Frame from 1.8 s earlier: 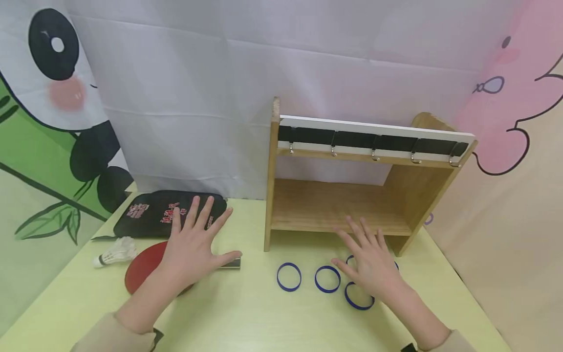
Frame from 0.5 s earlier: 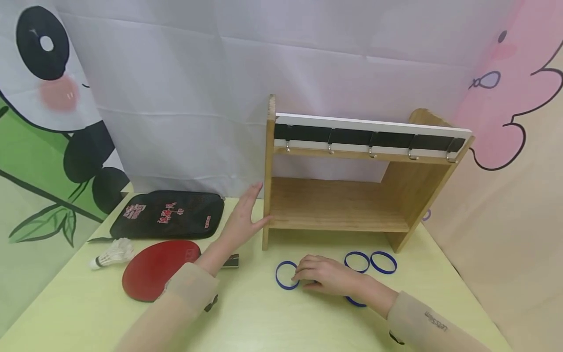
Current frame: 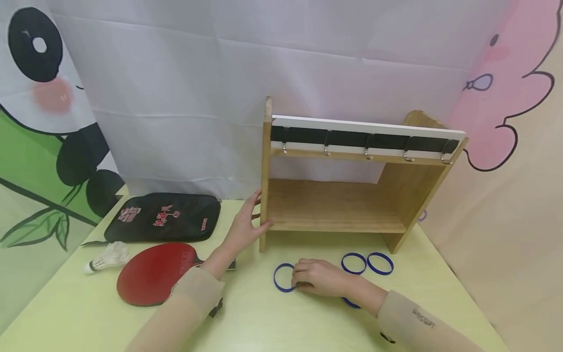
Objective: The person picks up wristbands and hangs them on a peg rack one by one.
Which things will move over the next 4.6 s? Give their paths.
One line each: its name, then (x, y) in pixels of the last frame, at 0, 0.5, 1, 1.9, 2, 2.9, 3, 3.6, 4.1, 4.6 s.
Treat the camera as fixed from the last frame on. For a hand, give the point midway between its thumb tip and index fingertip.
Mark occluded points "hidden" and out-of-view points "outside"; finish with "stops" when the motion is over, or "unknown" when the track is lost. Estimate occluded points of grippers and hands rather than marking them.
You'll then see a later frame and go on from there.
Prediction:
blue wristband: (285, 278) (287, 278) (289, 275) (295, 242) (296, 232) (285, 164) stops
right hand: (287, 286) (287, 286) (293, 278) (298, 235) (298, 226) (293, 163) (291, 161) (288, 164) (301, 175) (306, 218)

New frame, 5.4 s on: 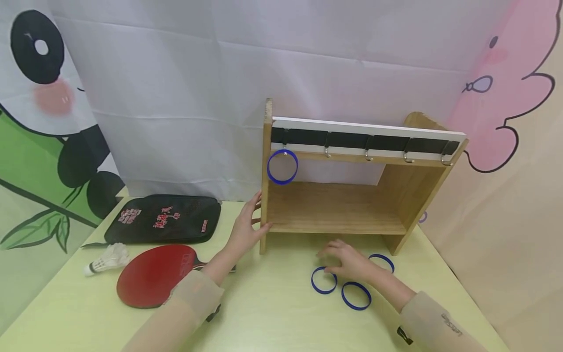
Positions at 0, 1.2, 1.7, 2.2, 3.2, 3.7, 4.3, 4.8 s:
blue wristband: (324, 280) (323, 278) (322, 267) (329, 245) (333, 180) (328, 165) (327, 169) (323, 168)
right hand: (312, 263) (313, 264) (316, 255) (326, 235) (335, 168) (327, 152) (327, 156) (330, 176)

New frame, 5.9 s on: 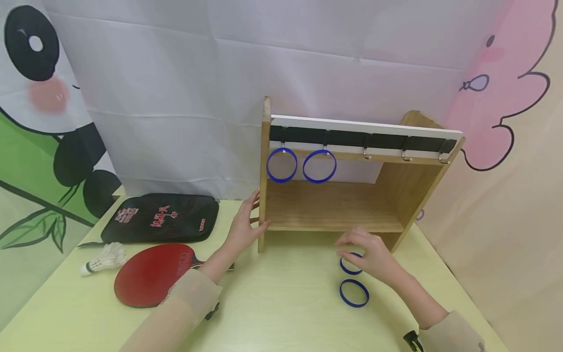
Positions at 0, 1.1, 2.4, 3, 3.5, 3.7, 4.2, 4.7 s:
blue wristband: (355, 292) (354, 292) (346, 256) (349, 220) (363, 185) (366, 173) (368, 167) (362, 170)
right hand: (329, 250) (340, 280) (342, 245) (344, 207) (362, 170) (366, 158) (366, 152) (365, 158)

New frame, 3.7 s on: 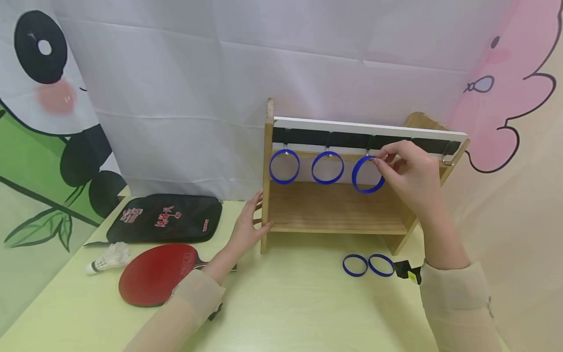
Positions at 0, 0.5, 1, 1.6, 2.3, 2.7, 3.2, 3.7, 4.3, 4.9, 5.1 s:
blue wristband: (382, 265) (382, 265) (382, 265) (382, 265) (382, 265) (382, 265) (382, 265) (381, 265) (379, 264) (378, 256) (379, 254)
right hand: (368, 159) (368, 154) (368, 159) (373, 177) (377, 218) (373, 239) (374, 260) (375, 272) (373, 275) (374, 261) (375, 256)

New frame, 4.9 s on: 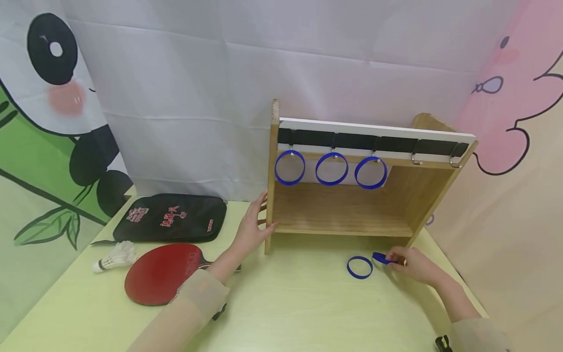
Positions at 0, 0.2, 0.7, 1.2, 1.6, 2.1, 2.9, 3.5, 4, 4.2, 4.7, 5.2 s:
blue wristband: (384, 258) (384, 256) (388, 254) (395, 239) (403, 215) (420, 181) (412, 170) (409, 175) stops
right hand: (379, 263) (380, 258) (383, 249) (390, 231) (400, 207) (421, 166) (415, 157) (417, 163) (404, 194) (392, 209) (367, 240) (351, 265)

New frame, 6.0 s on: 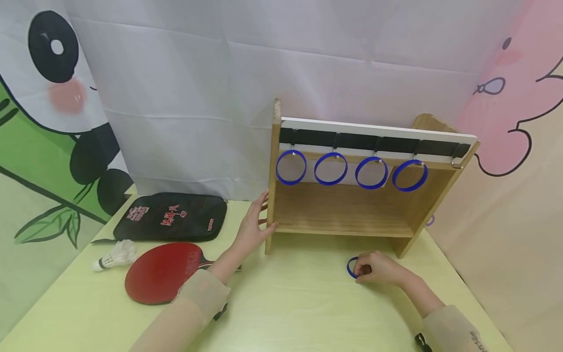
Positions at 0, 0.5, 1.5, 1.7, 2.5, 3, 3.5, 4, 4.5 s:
blue wristband: (356, 267) (355, 266) (363, 263) (370, 261) (397, 234) (426, 210) (457, 186) (462, 177) (452, 180)
right hand: (348, 278) (349, 276) (358, 258) (364, 252) (394, 223) (422, 193) (457, 168) (463, 160) (456, 163)

